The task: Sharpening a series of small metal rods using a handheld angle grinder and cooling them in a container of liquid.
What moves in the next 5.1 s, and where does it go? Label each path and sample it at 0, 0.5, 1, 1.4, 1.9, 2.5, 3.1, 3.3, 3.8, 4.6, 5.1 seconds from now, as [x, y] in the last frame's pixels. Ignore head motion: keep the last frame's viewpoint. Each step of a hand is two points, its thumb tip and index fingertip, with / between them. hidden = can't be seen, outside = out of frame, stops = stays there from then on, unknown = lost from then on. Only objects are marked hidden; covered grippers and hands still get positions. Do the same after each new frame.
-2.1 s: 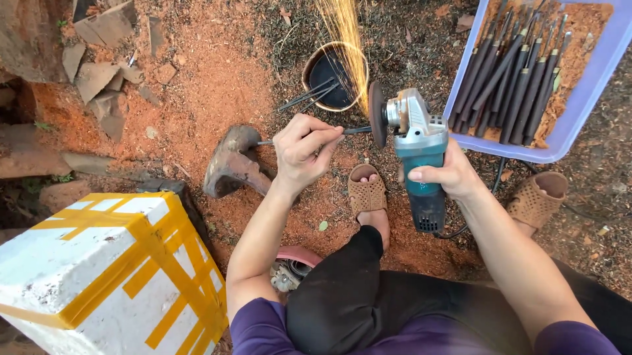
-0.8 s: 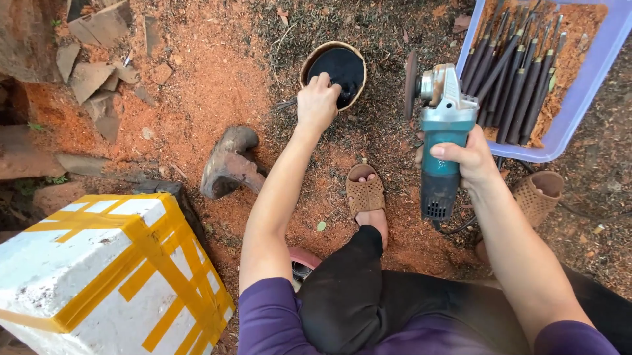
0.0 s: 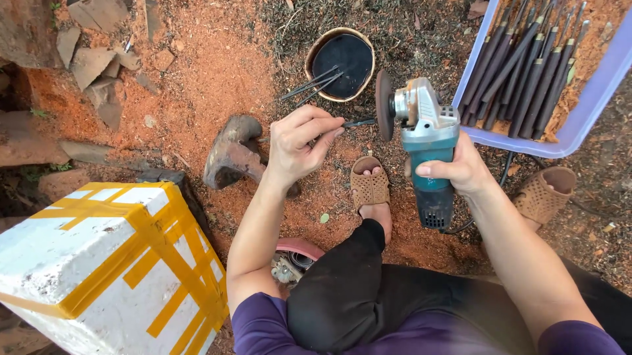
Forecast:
teal angle grinder: [430, 150] [426, 156] [425, 155] [442, 145] [575, 116] outside outside outside [549, 124] [446, 160] [442, 157]
thin bare metal rod: [331, 126] [328, 130] [323, 134] [308, 97] [331, 79] [332, 92] stops
carving chisel with dark wooden handle: [511, 62] [511, 62] [511, 62] [511, 62] [511, 62] [496, 41] [508, 86] [473, 164] [330, 139] [295, 147] [302, 147]
left hand: [339, 126]/[343, 127] [342, 127]/[346, 129] [342, 130]/[346, 133] [328, 103]/[336, 103] [335, 76]/[333, 80] [485, 49]/[482, 46] [466, 81]/[483, 63] [421, 150]/[437, 133] [344, 123]/[346, 102] [347, 126]/[342, 126] [348, 125]/[345, 128]
right hand: [415, 174]/[413, 136] [410, 181]/[408, 145] [411, 179]/[407, 144] [426, 157]/[425, 120] [563, 127]/[592, 59] outside outside outside [576, 139]/[523, 87] [449, 171]/[426, 139] [441, 167]/[424, 139]

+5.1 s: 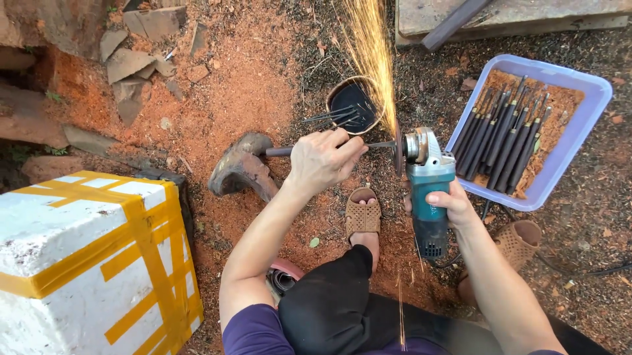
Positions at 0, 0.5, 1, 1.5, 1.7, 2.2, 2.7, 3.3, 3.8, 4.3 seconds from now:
teal angle grinder: [430, 189] [428, 189] [466, 169] [440, 180] [433, 183] [429, 185] [426, 187] [451, 173] [449, 173] [433, 178]
carving chisel with dark wooden handle: [326, 149] [329, 150] [344, 111] [336, 134] [342, 138] [341, 140] [344, 143] [335, 112] [325, 126] [347, 136]
left hand: [361, 144]/[356, 146] [361, 145]/[355, 147] [357, 107]/[356, 107] [362, 134]/[360, 133] [365, 140]/[364, 139] [363, 143]/[362, 141] [361, 143]/[360, 143] [355, 109]/[354, 110] [343, 122]/[344, 121] [366, 141]/[365, 141]
right hand: [428, 197]/[415, 172] [427, 196]/[414, 175] [464, 174]/[453, 146] [433, 189]/[427, 168] [422, 193]/[416, 172] [421, 193]/[414, 173] [417, 195]/[411, 169] [442, 176]/[438, 156] [437, 179]/[437, 163] [423, 190]/[418, 166]

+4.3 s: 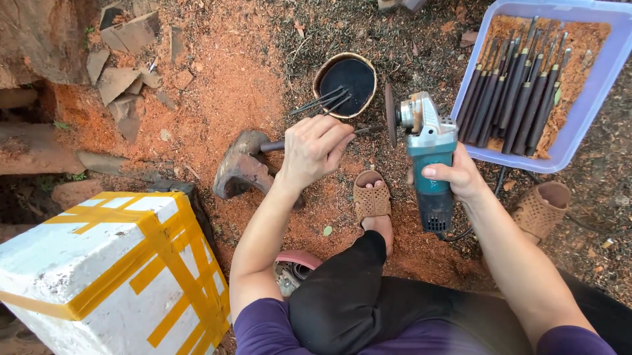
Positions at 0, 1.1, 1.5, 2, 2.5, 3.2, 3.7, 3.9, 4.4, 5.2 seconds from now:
teal angle grinder: [431, 160] [425, 164] [437, 157] [452, 147] [430, 162] [419, 169] [433, 158] [444, 150] [445, 153] [424, 165]
carving chisel with dark wooden handle: [316, 139] [317, 144] [305, 123] [321, 117] [314, 141] [315, 148] [299, 120] [318, 101] [302, 131] [318, 141]
left hand: [350, 133]/[350, 133] [349, 136]/[348, 140] [337, 113]/[333, 114] [346, 109]/[343, 105] [342, 131]/[345, 137] [345, 140]/[345, 145] [332, 112]/[329, 112] [346, 90]/[345, 90] [342, 123]/[339, 123] [351, 134]/[351, 140]
right hand: [420, 175]/[413, 148] [415, 179]/[408, 148] [424, 165]/[420, 141] [437, 156]/[437, 136] [415, 177]/[411, 146] [408, 182]/[401, 157] [423, 165]/[417, 143] [434, 157]/[429, 135] [437, 164]/[429, 138] [416, 178]/[405, 153]

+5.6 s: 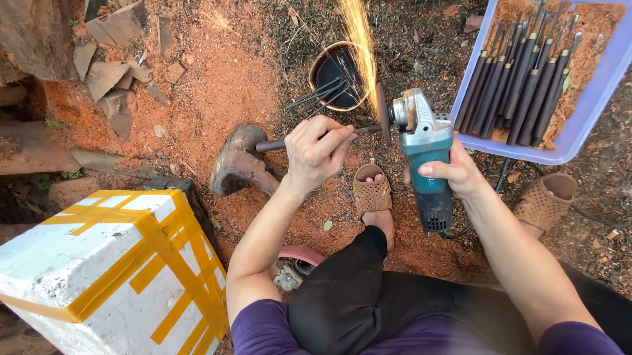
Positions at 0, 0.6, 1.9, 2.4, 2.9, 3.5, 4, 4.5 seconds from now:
teal angle grinder: [428, 158] [448, 142] [432, 159] [432, 160] [431, 161] [459, 141] [472, 144] [460, 157]
carving chisel with dark wooden handle: [316, 138] [311, 94] [313, 140] [315, 142] [314, 146] [317, 87] [319, 146] [325, 155]
left hand: [350, 128]/[351, 135] [339, 82]/[340, 83] [345, 132]/[350, 133] [349, 135]/[352, 134] [349, 137]/[350, 138] [344, 78]/[346, 76] [348, 137]/[348, 137] [350, 149]/[352, 143]
right hand: [418, 174]/[409, 144] [436, 151]/[432, 124] [430, 180]/[415, 136] [429, 182]/[413, 144] [423, 180]/[412, 152] [454, 152]/[443, 114] [468, 169]/[458, 119] [457, 183]/[444, 131]

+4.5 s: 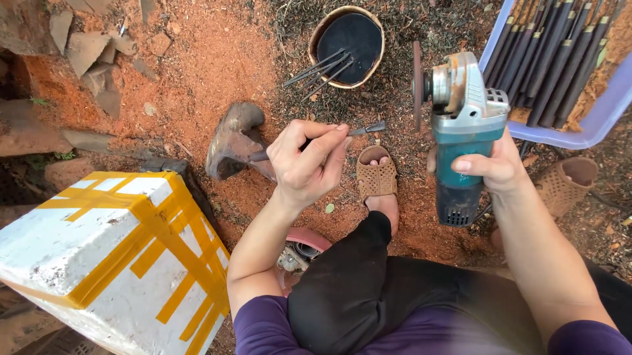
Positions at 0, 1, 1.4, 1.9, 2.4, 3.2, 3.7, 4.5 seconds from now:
teal angle grinder: [464, 140] [451, 154] [446, 153] [449, 154] [452, 153] [469, 139] [458, 148] [447, 152]
carving chisel with dark wooden handle: [316, 142] [305, 121] [306, 118] [306, 118] [308, 119] [320, 74] [298, 112] [303, 114]
left hand: [344, 134]/[345, 128] [343, 103]/[349, 100] [345, 100]/[343, 96] [347, 102]/[343, 99] [345, 101]/[344, 99] [347, 57]/[343, 61] [335, 94]/[335, 100] [341, 98]/[342, 98]
right hand: [460, 169]/[447, 111] [473, 171]/[422, 141] [459, 170]/[422, 131] [461, 172]/[425, 129] [464, 172]/[429, 129] [481, 155]/[443, 112] [467, 166]/[430, 122] [456, 171]/[421, 131]

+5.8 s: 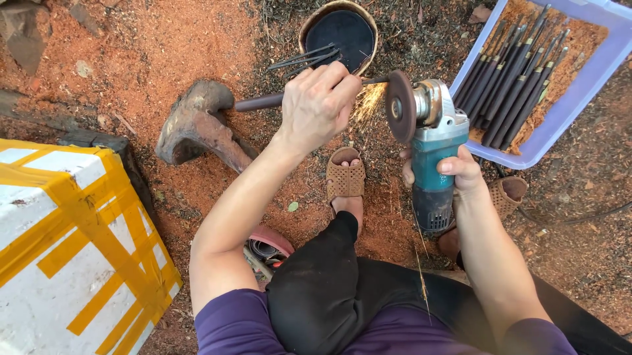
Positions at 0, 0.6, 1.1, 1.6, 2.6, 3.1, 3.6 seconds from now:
teal angle grinder: [436, 154] [443, 152] [469, 140] [456, 144] [505, 115] [506, 112] [506, 109]
carving chisel with dark wooden handle: [310, 94] [309, 89] [306, 84] [329, 144] outside [350, 291] [369, 235]
left hand: [349, 80]/[348, 87] [346, 73]/[345, 83] [347, 70]/[341, 67] [341, 115]/[343, 115] outside unknown
right hand: [443, 170]/[414, 131] [447, 165]/[418, 126] [469, 158]/[452, 116] [425, 169]/[443, 119] [495, 128]/[508, 87] unknown

